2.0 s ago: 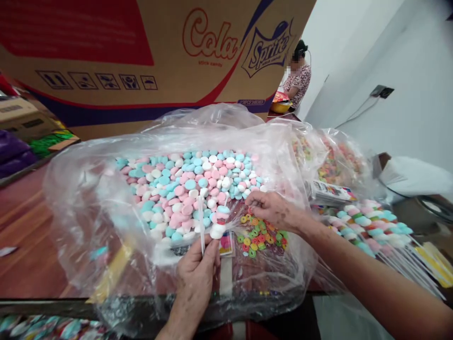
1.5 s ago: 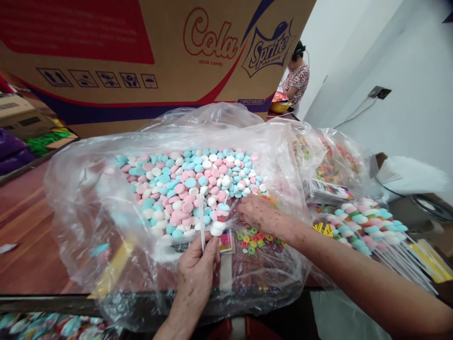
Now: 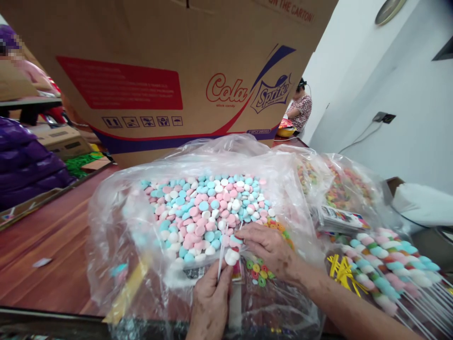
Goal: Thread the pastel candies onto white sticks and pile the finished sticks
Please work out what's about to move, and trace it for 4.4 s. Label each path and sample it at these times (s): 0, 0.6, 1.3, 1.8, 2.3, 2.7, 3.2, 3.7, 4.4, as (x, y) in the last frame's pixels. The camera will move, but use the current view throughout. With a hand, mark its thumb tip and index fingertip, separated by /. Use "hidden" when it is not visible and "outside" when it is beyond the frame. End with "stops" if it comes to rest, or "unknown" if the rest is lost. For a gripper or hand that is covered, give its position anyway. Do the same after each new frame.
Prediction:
white stick with threaded candies: (232, 253) (225, 248) (223, 248) (224, 247) (225, 247) (228, 249) (235, 251) (235, 251) (230, 250)
bare white stick: (222, 255) (210, 250) (206, 248) (208, 247) (209, 246) (213, 248) (223, 258) (223, 257) (217, 250)
left hand: (234, 264)/(235, 267) (227, 261)/(228, 274) (224, 259)/(225, 271) (224, 260)/(226, 268) (225, 260)/(226, 269) (228, 261)/(228, 266) (233, 265)/(234, 261) (235, 264)/(236, 264) (231, 264)/(230, 280)
right hand: (246, 240)/(233, 238) (243, 206)/(234, 203) (255, 214)/(249, 212) (253, 230)/(246, 231) (248, 234)/(242, 234) (245, 232)/(242, 230) (250, 217)/(252, 216) (249, 223)/(244, 219) (243, 232)/(230, 225)

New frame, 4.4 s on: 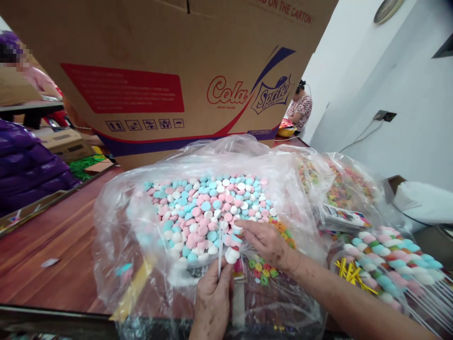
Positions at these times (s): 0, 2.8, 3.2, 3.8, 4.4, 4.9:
bare white stick: (220, 250) (213, 256) stops
right hand: (245, 232)/(232, 225) (239, 239)/(235, 242) (258, 224)/(247, 224) (244, 238)/(237, 239) (255, 229)/(244, 222) (250, 231)/(242, 229)

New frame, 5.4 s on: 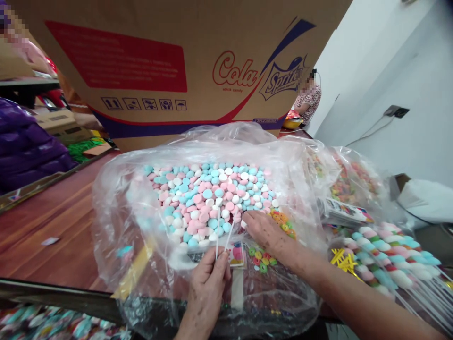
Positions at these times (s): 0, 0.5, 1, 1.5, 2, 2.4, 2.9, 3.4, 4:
white stick with threaded candies: (229, 236) (236, 235) (241, 236) (239, 235) (234, 237) (230, 237) (233, 239) stops
bare white stick: (217, 242) (224, 241) (229, 241) (229, 241) (225, 240) (218, 238) (222, 242) stops
pink round candy: hidden (249, 216) (253, 212) (250, 214) (240, 217) (225, 242) hidden hidden hidden
left hand: (229, 252)/(228, 272) (231, 254)/(230, 275) (233, 256)/(236, 268) (234, 254)/(237, 264) (231, 254)/(235, 256) (231, 250)/(228, 268) (233, 253)/(231, 272) (232, 255)/(232, 270) (232, 254)/(234, 261)
right hand: (251, 225)/(242, 227) (249, 217)/(247, 215) (254, 213)/(254, 209) (251, 216)/(247, 211) (248, 220)/(237, 214) (231, 243)/(218, 235) (278, 223)/(275, 229) (264, 214)/(260, 218) (262, 222)/(254, 220)

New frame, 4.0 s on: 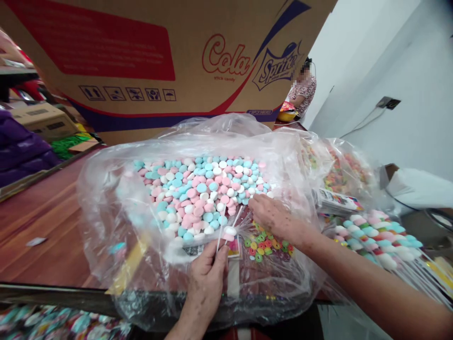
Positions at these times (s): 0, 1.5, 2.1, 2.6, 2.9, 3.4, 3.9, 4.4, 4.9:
left hand: (227, 246)/(230, 252) (227, 245)/(229, 261) (228, 245)/(227, 265) (227, 246)/(227, 262) (226, 246)/(228, 258) stops
right hand: (257, 214)/(249, 212) (257, 192)/(250, 193) (254, 200)/(247, 197) (252, 203)/(246, 200) (257, 199)/(251, 196) (254, 207)/(250, 206) (244, 216)/(238, 211) (250, 226)/(242, 229) (252, 218)/(243, 213)

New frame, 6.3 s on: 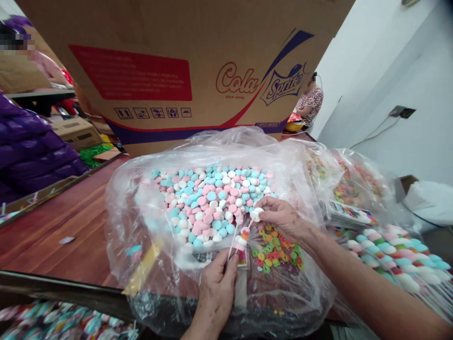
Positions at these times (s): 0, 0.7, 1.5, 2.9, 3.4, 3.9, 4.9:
white stick with threaded candies: (241, 242) (240, 241) (237, 240) (232, 236) stops
bare white stick: (231, 245) (232, 243) (229, 243) (221, 242) stops
white round candy: (256, 214) (254, 210) (244, 217) hidden hidden hidden hidden
left hand: (237, 256)/(241, 263) (236, 254)/(240, 259) (235, 253)/(238, 259) (230, 252)/(232, 268) (233, 251)/(234, 267) stops
right hand: (256, 215)/(256, 209) (256, 213)/(250, 205) (252, 220)/(239, 211) unknown

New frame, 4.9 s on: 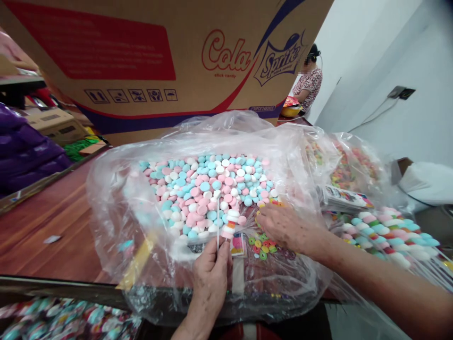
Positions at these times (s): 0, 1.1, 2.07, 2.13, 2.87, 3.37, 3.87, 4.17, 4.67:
blue round candy: hidden hidden hidden hidden hidden (249, 213) (251, 204) (252, 198) (248, 198)
right hand: (265, 227)/(262, 231) (249, 216)/(237, 214) (245, 189)/(235, 186) (246, 187)/(237, 185) (249, 206)/(241, 204) (256, 213)/(244, 210) (249, 220)/(241, 224) (252, 201)/(245, 196) (250, 200)/(243, 192)

